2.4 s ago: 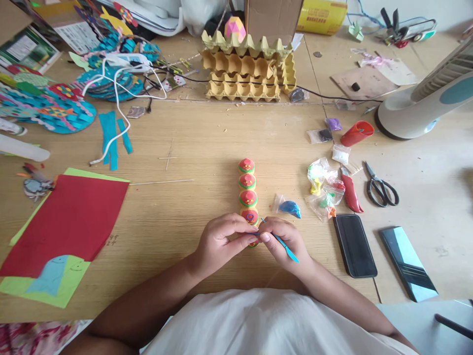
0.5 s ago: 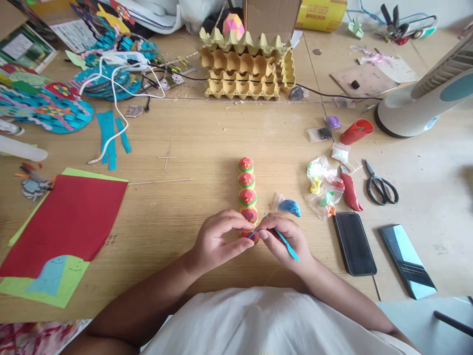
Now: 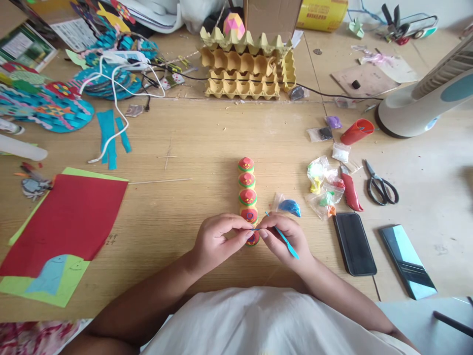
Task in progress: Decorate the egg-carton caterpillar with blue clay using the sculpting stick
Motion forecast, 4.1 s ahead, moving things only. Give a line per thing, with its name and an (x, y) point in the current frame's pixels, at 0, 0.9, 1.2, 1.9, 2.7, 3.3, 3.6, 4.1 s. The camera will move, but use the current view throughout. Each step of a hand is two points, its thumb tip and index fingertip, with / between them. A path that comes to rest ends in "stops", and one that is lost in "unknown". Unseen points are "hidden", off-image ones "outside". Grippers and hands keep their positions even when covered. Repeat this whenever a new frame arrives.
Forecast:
blue sculpting stick: (285, 240) (282, 229) (280, 228) (283, 228) (278, 231) (274, 233) (279, 229) (278, 229)
thin blue clay strip: (255, 229) (253, 216) (252, 219) (251, 221) (249, 219) (244, 214) (246, 216) (248, 215)
left hand: (250, 230)/(252, 231) (248, 219)/(246, 205) (246, 216)/(242, 206) (249, 222)/(246, 211) (246, 218)/(241, 213) (240, 212)/(234, 207) (244, 214)/(237, 209) (244, 214)/(237, 209)
right hand: (259, 230)/(259, 236) (258, 219)/(258, 220) (255, 220)/(255, 222) (258, 222)/(258, 223) (252, 227)/(252, 225) (249, 229)/(249, 223) (254, 221)/(255, 223) (254, 220)/(254, 223)

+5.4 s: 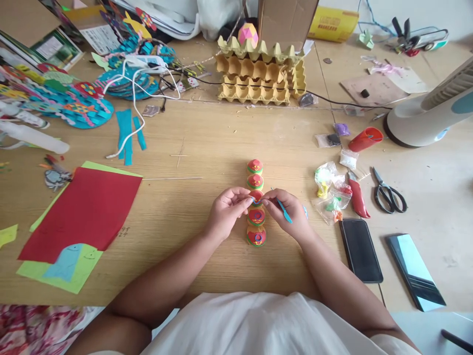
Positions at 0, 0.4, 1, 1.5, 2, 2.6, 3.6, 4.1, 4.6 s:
left hand: (253, 199)/(248, 193) (254, 197)/(251, 193) (253, 197)/(252, 195) (251, 197)/(252, 194) (251, 197)/(251, 193) (244, 195)/(244, 192) (246, 205)/(248, 196) stops
right hand: (262, 201)/(261, 203) (264, 198)/(261, 199) (266, 198)/(262, 198) (264, 198)/(260, 198) (264, 196)/(259, 196) (272, 193)/(266, 192) (268, 201)/(260, 196) stops

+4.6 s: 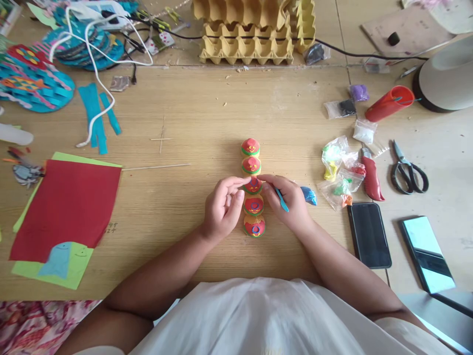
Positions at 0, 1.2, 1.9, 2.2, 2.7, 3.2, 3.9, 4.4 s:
blue sculpting stick: (280, 197) (279, 200) (280, 203) (280, 204) (276, 198) (276, 198) (286, 188) (284, 185)
left hand: (241, 192)/(244, 181) (246, 197)/(250, 179) (239, 201)/(243, 184) (241, 203)/(245, 186) (241, 200)/(244, 183) stops
right hand: (263, 185)/(255, 180) (261, 187)/(251, 181) (263, 189)/(252, 182) (264, 189)/(252, 183) (255, 189)/(252, 181) (255, 186)/(252, 183) (266, 179)/(272, 181) (259, 181)/(266, 186)

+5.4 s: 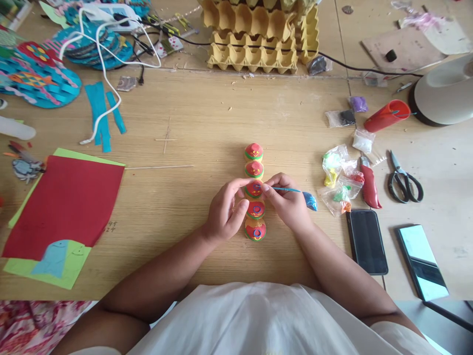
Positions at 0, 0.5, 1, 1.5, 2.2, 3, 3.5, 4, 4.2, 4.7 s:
blue sculpting stick: (285, 189) (284, 188) (283, 188) (286, 186) (290, 186) hidden hidden (282, 259) (293, 186) (265, 205)
left hand: (247, 202)/(250, 181) (247, 202)/(251, 181) (247, 202)/(251, 181) (247, 203)/(250, 181) (245, 202)/(250, 181) (235, 194)/(240, 180) (232, 196)/(236, 182) (240, 197)/(240, 183) (248, 210)/(248, 198) (254, 213)/(258, 205)
right hand: (261, 184)/(265, 189) (260, 183)/(265, 189) (260, 183)/(265, 189) (263, 181)/(268, 187) (270, 177)/(271, 184) unknown

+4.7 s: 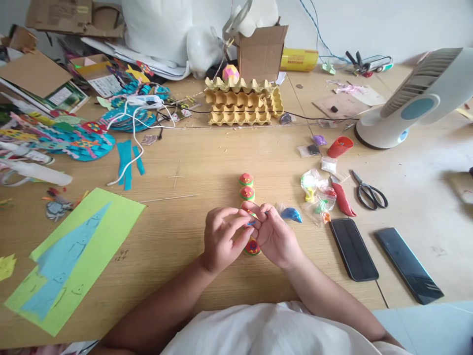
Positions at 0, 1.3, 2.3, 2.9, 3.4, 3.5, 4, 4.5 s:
blue sculpting stick: (255, 216) (273, 232) stops
left hand: (249, 227)/(250, 219) (246, 227)/(248, 226) (243, 225)/(245, 228) (246, 228)/(246, 222) (247, 225)/(249, 226) stops
right hand: (270, 208)/(263, 214) (251, 229)/(253, 230) (253, 224)/(253, 235) (253, 222)/(253, 232) (255, 223)/(252, 232) (257, 221)/(251, 232) (247, 232)/(248, 230) (250, 228)/(253, 233)

